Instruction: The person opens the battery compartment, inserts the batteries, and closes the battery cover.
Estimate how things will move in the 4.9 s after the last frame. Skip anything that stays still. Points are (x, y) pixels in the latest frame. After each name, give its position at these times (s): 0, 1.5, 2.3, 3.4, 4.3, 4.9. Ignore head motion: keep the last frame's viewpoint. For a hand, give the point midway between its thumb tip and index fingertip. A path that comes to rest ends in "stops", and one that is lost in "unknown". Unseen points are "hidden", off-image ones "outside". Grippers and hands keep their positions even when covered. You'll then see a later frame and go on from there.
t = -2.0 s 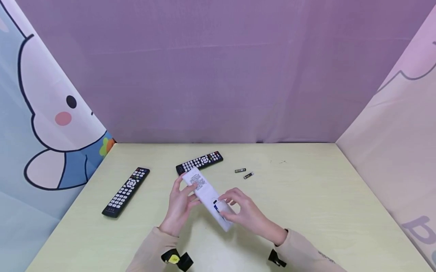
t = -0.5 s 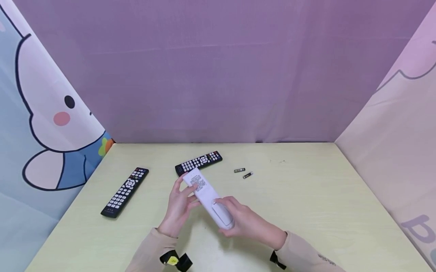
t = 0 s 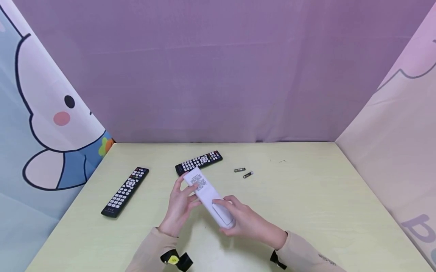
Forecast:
right hand: (216, 217) (220, 207) (218, 211) (217, 221) (219, 219) (221, 216)

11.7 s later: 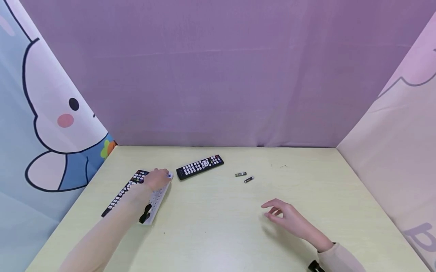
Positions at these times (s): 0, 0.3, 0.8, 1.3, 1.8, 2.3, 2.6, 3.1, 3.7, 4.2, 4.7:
black remote control: (200, 167) (200, 167) (200, 167) (200, 167) (203, 169) (202, 173) (201, 174) (206, 166) (207, 167) (202, 174) (204, 183)
left hand: (168, 175) (176, 168) (186, 164) (192, 167) (195, 173) (196, 179) (195, 179) (202, 173) (206, 175) (206, 178) (210, 185)

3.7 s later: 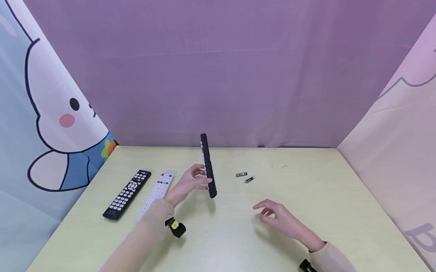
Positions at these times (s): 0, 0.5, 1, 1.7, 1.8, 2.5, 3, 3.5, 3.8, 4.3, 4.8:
black remote control: (208, 166) (204, 173) (205, 182) (206, 187) (207, 186) (204, 191) (205, 193) (209, 193) stops
black battery cover: hidden hidden (221, 195) (224, 201) (224, 200) (219, 204) (218, 207) (222, 206) stops
left hand: (207, 174) (207, 177) (211, 185) (212, 184) (210, 181) (182, 160) (182, 160) (184, 162) (185, 164) (188, 167) (189, 166)
right hand: (254, 213) (247, 213) (236, 206) (232, 209) (231, 210) (225, 217) (223, 219) (226, 218) (228, 217) (227, 218) (223, 214)

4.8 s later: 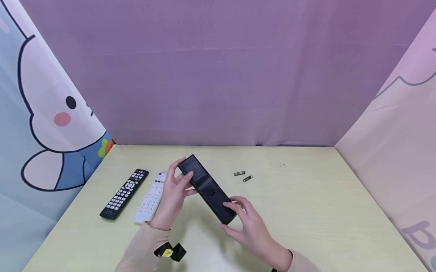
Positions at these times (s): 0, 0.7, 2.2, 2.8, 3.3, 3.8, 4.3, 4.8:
black battery cover: (220, 204) (223, 208) (224, 210) (228, 208) (231, 205) (239, 200) (253, 197) (261, 200)
left hand: (186, 166) (192, 169) (193, 172) (189, 172) (188, 173) (185, 173) (181, 174) (178, 176)
right hand: (221, 214) (216, 208) (218, 212) (222, 208) (225, 205) (237, 195) (251, 190) (256, 193)

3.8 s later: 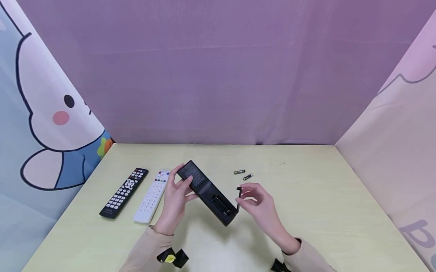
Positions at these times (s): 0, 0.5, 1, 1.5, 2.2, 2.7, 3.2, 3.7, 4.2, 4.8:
black battery cover: (239, 199) (253, 196) (261, 199) (266, 202) stops
left hand: (185, 172) (180, 173) (178, 174) stops
right hand: (238, 194) (251, 189) (257, 192) (260, 197) (261, 201) (259, 201) (256, 187) (251, 178) (247, 178) (248, 181)

